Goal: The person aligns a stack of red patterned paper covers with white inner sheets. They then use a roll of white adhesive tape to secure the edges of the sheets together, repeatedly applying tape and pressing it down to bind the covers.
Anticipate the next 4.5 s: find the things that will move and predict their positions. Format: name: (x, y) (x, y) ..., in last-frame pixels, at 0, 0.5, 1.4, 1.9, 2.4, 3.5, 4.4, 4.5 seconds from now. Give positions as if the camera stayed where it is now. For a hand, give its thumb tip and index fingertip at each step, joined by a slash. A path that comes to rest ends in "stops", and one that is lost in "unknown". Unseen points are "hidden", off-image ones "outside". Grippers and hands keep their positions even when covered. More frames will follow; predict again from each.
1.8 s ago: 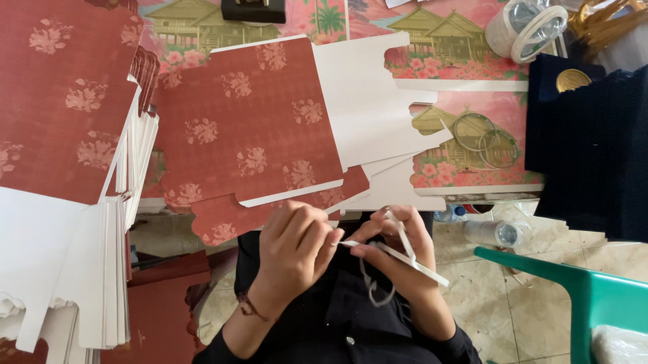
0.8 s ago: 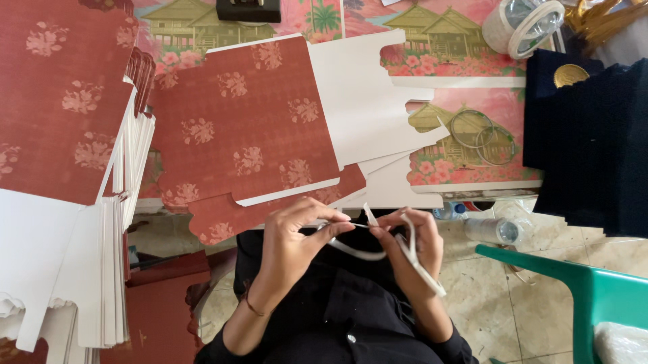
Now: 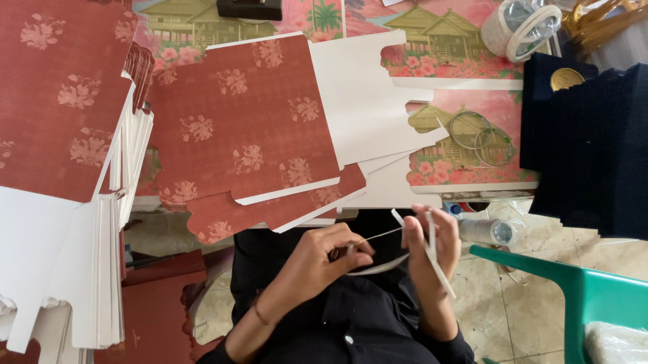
roll of white adhesive tape: (438, 269) (452, 260) (422, 255) (432, 251) (458, 229) (408, 215) (417, 215) (444, 214)
red floral and white paper cover: (286, 113) (286, 113) (286, 113) (286, 113) (286, 113) (287, 127) (291, 123) (294, 123)
strip of white tape: (380, 267) (341, 227) (369, 256) (369, 261) (353, 253) stops
left hand: (371, 261)/(367, 260) (299, 215)/(298, 204) (387, 236)/(394, 230) (386, 227)/(380, 227) (386, 194)/(371, 170) (326, 177)/(317, 144) (337, 183)/(318, 142) (339, 180)/(318, 142)
right hand: (410, 228)/(421, 218) (402, 244)/(410, 224) (366, 261)/(374, 232) (374, 238)/(383, 227) (413, 189)/(411, 195) (363, 196)/(368, 199) (380, 183)/(389, 176) (402, 184)/(411, 186)

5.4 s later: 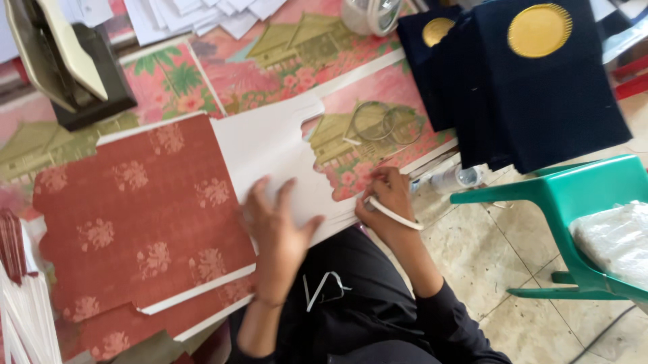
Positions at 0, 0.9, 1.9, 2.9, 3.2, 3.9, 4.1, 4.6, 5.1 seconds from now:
roll of white adhesive tape: (394, 213) (388, 225) (386, 225) (385, 227) (388, 224) (394, 205) (392, 204) (395, 201) (397, 202)
red floral and white paper cover: (190, 202) (166, 183) (175, 179) (176, 179) (180, 176) (183, 170) stops
left hand: (322, 228)/(293, 189) (183, 247)/(195, 217) (196, 238)/(218, 211) (241, 240)/(227, 204) (307, 221)/(312, 200) (341, 193)/(333, 185) stops
right hand: (358, 207)/(368, 202) (339, 220)/(342, 211) (350, 218)/(352, 213) (351, 220)/(351, 213) (352, 220)/(353, 212) (359, 193)/(359, 188) (358, 192)/(359, 188) (363, 187)/(361, 180) (360, 188)/(361, 182)

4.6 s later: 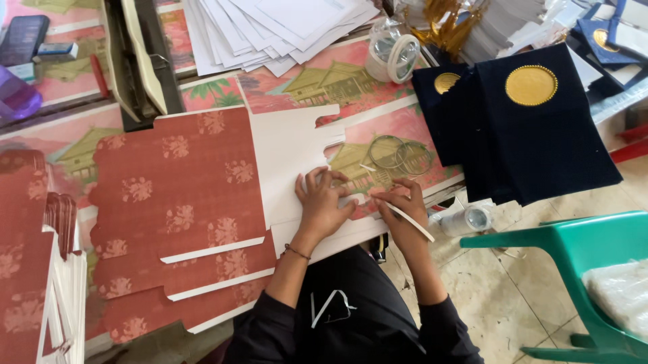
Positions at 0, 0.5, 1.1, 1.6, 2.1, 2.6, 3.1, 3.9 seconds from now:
roll of white adhesive tape: (408, 220) (410, 222) (403, 246) (402, 264) (426, 257) (338, 273) stops
left hand: (358, 211)/(352, 204) (361, 210)/(352, 204) (359, 212)/(351, 207) (354, 211)/(348, 205) (320, 192)/(302, 163) (276, 253)/(259, 239) (283, 259)/(258, 241) (280, 254)/(260, 239)
right hand: (379, 206)/(378, 199) (377, 207)/(378, 201) (368, 217)/(371, 215) (369, 230)/(371, 228) (393, 222)/(391, 215) (296, 260)/(293, 255) (305, 251)/(300, 239) (295, 262)/(295, 249)

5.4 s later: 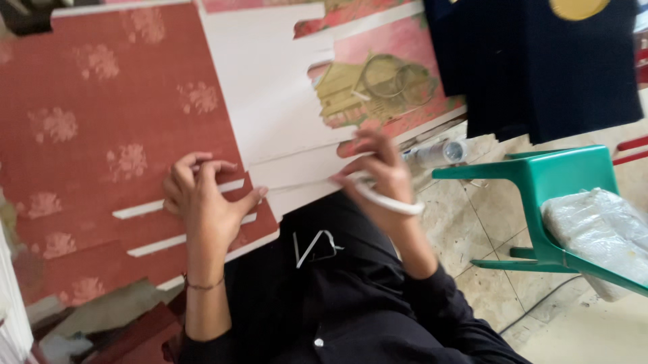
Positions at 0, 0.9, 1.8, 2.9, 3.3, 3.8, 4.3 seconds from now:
roll of white adhesive tape: (388, 196) (407, 184) (395, 187) (404, 189) (399, 200) (407, 204) (379, 208)
red floral and white paper cover: (228, 208) (228, 208) (228, 208) (228, 208) (228, 208) (215, 210) (214, 208)
left hand: (264, 201)/(230, 179) (332, 192)/(311, 160) (347, 169)/(343, 159) (356, 170)/(349, 163) (353, 168)/(346, 163) (343, 155)/(332, 137) (301, 156)/(288, 131)
right hand: (335, 182)/(344, 179) (371, 167)/(380, 164) (361, 174)/(357, 167) (371, 161)/(375, 158) (365, 179)/(369, 181) (372, 174)/(375, 161) (341, 191)/(342, 173)

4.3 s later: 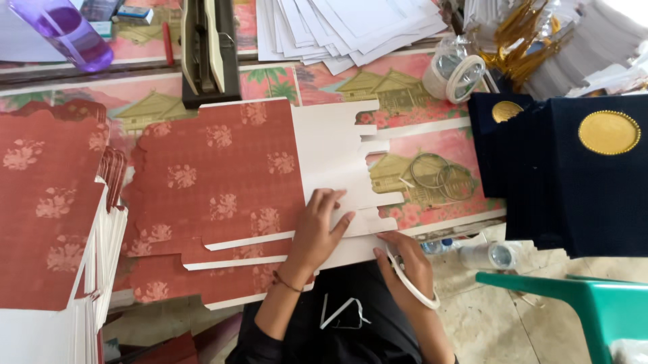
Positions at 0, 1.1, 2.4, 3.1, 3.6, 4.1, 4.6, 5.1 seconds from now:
roll of white adhesive tape: (413, 280) (400, 288) (412, 288) (371, 292) (441, 275) (466, 271) (462, 267) (447, 265)
red floral and white paper cover: (271, 248) (270, 248) (270, 248) (270, 248) (270, 248) (270, 248) (270, 248) (269, 235)
red floral and white paper cover: (265, 278) (265, 278) (265, 278) (265, 278) (265, 278) (265, 278) (265, 278) (265, 260)
left hand: (353, 220)/(346, 197) (350, 225)/(349, 209) (322, 246)/(318, 226) (321, 273)/(297, 241) (321, 274)/(299, 246) (323, 273)/(302, 246) (374, 273)/(353, 235) (332, 253)/(330, 227)
right hand: (380, 257)/(383, 242) (367, 265)/(370, 252) (376, 263)/(374, 259) (328, 270)/(332, 268) (395, 253)/(402, 251) (425, 250)/(434, 249) (423, 243)/(436, 246) (410, 246)/(415, 243)

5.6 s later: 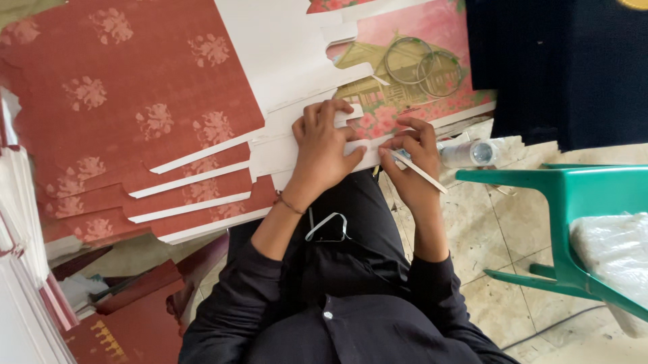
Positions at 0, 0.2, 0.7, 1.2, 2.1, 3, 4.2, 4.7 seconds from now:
roll of white adhesive tape: (418, 171) (410, 178) (424, 184) (427, 156) (347, 185) (439, 148) (417, 165) (439, 174)
red floral and white paper cover: (231, 183) (231, 183) (232, 185) (223, 183) (224, 168) stops
left hand: (364, 158)/(355, 151) (366, 156)/(355, 150) (359, 150)/(347, 129) (299, 169)/(266, 122) (290, 180)/(256, 139) (313, 180)/(279, 134) (368, 147)/(358, 138) (370, 144)/(359, 138)
right hand: (383, 155)/(387, 151) (377, 158)/(382, 156) (375, 180)/(381, 149) (382, 153)/(386, 132) (301, 176)/(304, 172) (402, 136)/(411, 132) (383, 140)/(388, 137) (393, 152)/(398, 149)

